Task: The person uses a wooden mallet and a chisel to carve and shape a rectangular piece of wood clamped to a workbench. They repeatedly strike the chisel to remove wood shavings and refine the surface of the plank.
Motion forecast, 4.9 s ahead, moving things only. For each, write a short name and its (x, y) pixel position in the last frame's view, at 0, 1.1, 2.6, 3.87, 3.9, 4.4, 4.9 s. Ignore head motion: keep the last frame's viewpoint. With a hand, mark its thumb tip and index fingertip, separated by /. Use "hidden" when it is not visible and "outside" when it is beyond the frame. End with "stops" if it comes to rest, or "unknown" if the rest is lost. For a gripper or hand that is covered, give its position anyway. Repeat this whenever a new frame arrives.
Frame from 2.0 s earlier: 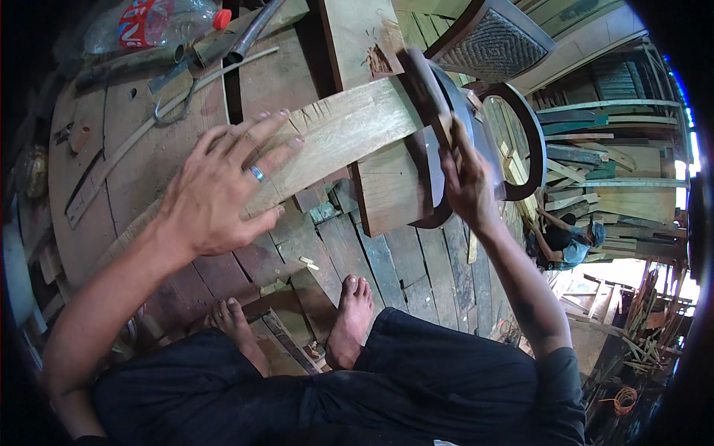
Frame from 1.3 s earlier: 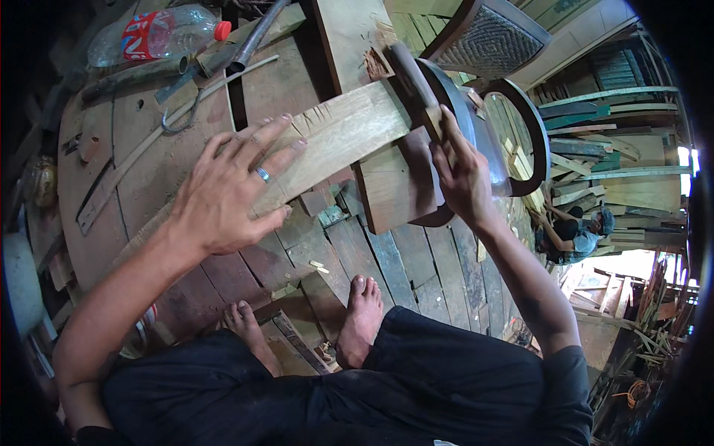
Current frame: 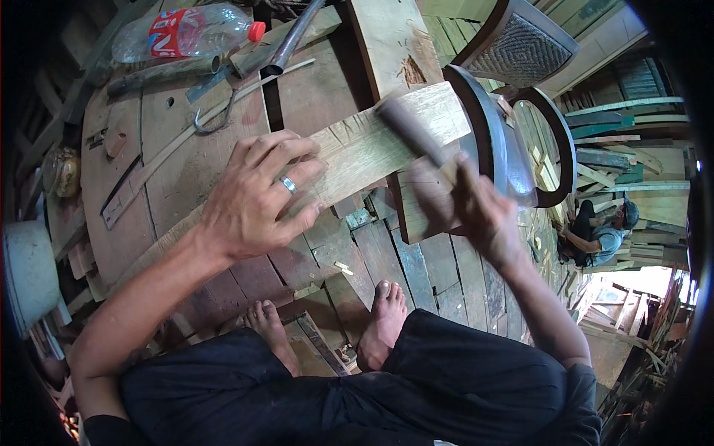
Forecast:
long light wooden plank: (318, 173) (285, 180) (253, 146) (274, 169) stops
long hand tool with dark cylindrical end: (437, 156) (528, 117) (512, 95) (469, 114) (468, 114) (470, 130) (493, 111)
left hand: (306, 206)/(318, 163) (251, 247)/(258, 178) (222, 186)/(210, 148) (256, 211)/(248, 173) stops
right hand: (459, 195)/(464, 152) (530, 152)/(542, 119) (488, 135)/(507, 109) (470, 146)/(482, 114) (470, 148)/(481, 114) (470, 158)/(480, 133) (497, 143)/(514, 100)

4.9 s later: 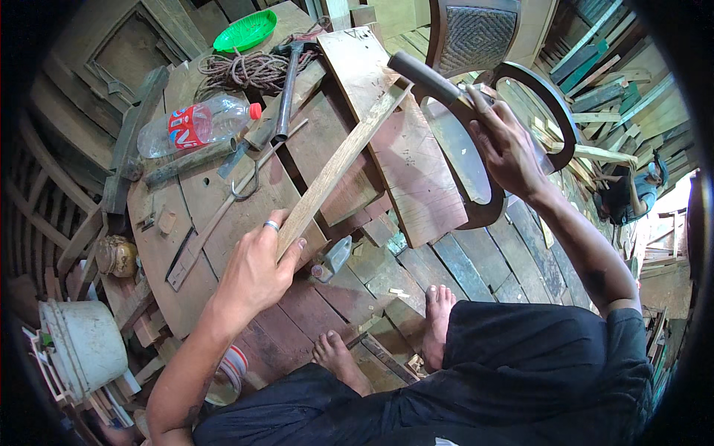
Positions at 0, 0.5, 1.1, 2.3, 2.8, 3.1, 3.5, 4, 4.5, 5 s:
long light wooden plank: (303, 212) (307, 209) (305, 209) (307, 208) (304, 218) (291, 216) (273, 216) (251, 241) stops
long hand tool with dark cylindrical end: (457, 103) (446, 121) (432, 123) (449, 119) (449, 124) (467, 120) (480, 115) (459, 138) (443, 120) (416, 122)
left hand: (299, 242)/(284, 216) (300, 241)/(281, 213) (297, 240)/(285, 216) (308, 244)/(293, 211) (317, 257)/(296, 208) (317, 249)/(287, 189) (310, 234)/(296, 181) (249, 189)/(238, 175) (251, 186)/(241, 168) (272, 169)/(262, 143)
right hand: (473, 127)/(468, 85) (457, 168)/(445, 122) (451, 165)/(437, 118) (453, 146)/(455, 121) (450, 144)/(450, 120) (473, 135)/(472, 115) (483, 137)/(480, 122) (469, 161)/(463, 135) (459, 146)/(451, 117) (430, 149)/(419, 115)

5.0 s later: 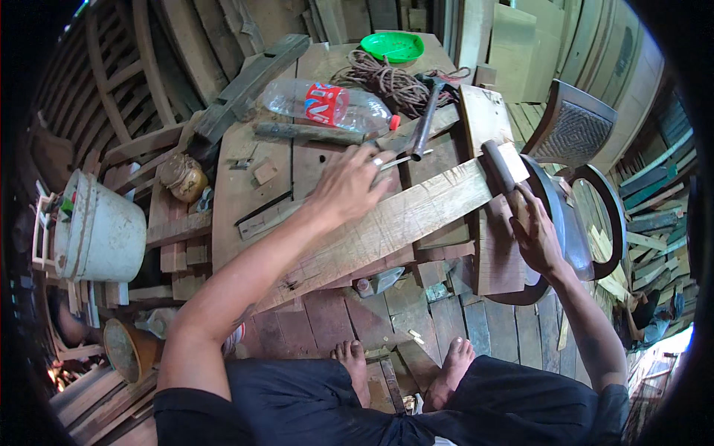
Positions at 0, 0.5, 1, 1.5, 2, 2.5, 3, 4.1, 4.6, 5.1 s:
long light wooden plank: (385, 226) (385, 226) (439, 209) (436, 214) (416, 220) (445, 205) (447, 222) (459, 220) stops
long hand tool with dark cylindrical end: (512, 194) (506, 190) (512, 189) (516, 185) (527, 186) (539, 168) (534, 160) (542, 182) (550, 172) (549, 168)
left hand: (386, 179)/(386, 153) (417, 168)/(424, 151) (426, 240)/(434, 189) (416, 238)/(420, 186) (392, 241)/(375, 203) (420, 218)/(412, 191) (420, 241)/(419, 207) stops
right hand: (514, 221)/(517, 189) (507, 219)/(511, 184) (512, 214)/(520, 181) (520, 204)/(526, 179) (528, 209)/(532, 184) (541, 187)/(548, 167) (533, 186)/(542, 157) (538, 197)/(551, 161) (554, 177)/(547, 192) (554, 175)/(545, 185)

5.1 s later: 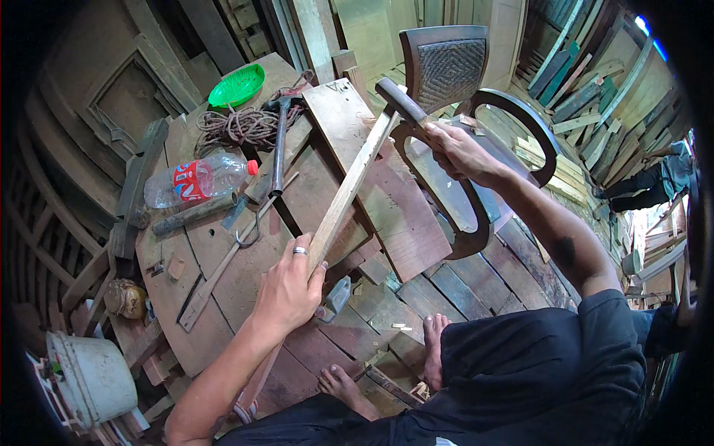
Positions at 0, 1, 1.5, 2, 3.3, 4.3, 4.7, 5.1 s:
long hand tool with dark cylindrical end: (422, 122) (423, 132) (421, 133) (426, 123) (422, 114) (402, 128) (414, 114) (427, 98)
right hand: (428, 126)/(426, 140) (430, 155)/(434, 139) (423, 163)/(430, 148) (423, 152)/(435, 137) (420, 139)/(430, 126) (412, 152)/(421, 141) (420, 143)/(428, 132) (424, 121)/(434, 111)

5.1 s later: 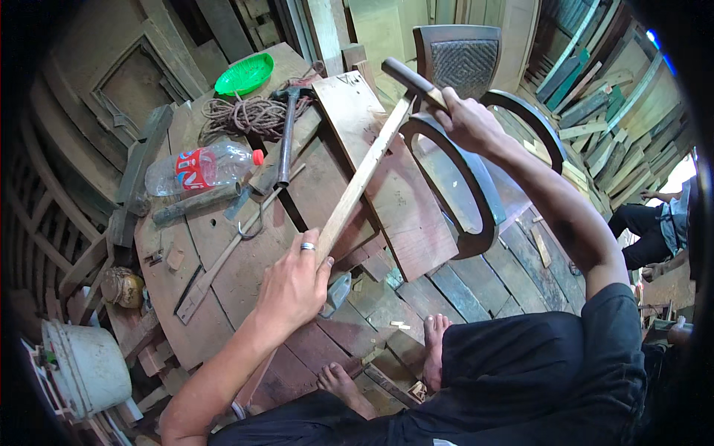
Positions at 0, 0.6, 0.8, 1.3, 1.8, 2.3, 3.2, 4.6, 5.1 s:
long hand tool with dark cylindrical end: (433, 95) (378, 161) (407, 128) (421, 108) (406, 138) (432, 106) (461, 92) (447, 121) (426, 139)
left hand: (326, 261)/(312, 231) (319, 264)/(306, 237) (319, 264)/(306, 235) (322, 262)/(308, 234) (320, 262)/(306, 234) (321, 263)/(306, 235) (319, 263)/(304, 234) (314, 265)/(297, 234) (309, 259)/(293, 228)
right hand: (429, 118)/(439, 108) (398, 172)/(408, 156) (409, 153)/(416, 138) (421, 140)/(430, 128) (418, 144)/(428, 130) (435, 122)/(447, 112) (451, 108)/(462, 107) (439, 136)/(446, 123) (436, 159)/(441, 149)

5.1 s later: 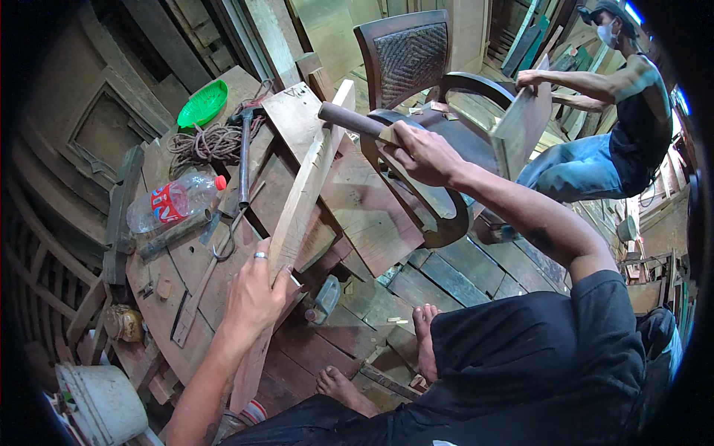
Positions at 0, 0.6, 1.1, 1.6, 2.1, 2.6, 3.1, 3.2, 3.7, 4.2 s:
long light wooden plank: (288, 240) (272, 239) (271, 242) (271, 242) (275, 240) stops
long hand tool with dark cylindrical end: (383, 133) (384, 130) (356, 132) (328, 151) (340, 129) (350, 126) (347, 124) (348, 125) (344, 164) (351, 145)
left hand: (283, 267)/(265, 240) (286, 284)/(251, 233) (284, 285)/(253, 237) (285, 285)/(255, 238) (286, 285)/(257, 237) (289, 286)/(261, 238) stops
right hand: (395, 151)/(399, 140) (394, 146)/(394, 127) (365, 149)/(359, 127) (352, 161)/(335, 130) (354, 146)/(341, 115) (361, 143)/(353, 111) (364, 145)/(355, 110) (367, 146)/(355, 111) (372, 171)/(350, 139) (375, 160)/(352, 131)

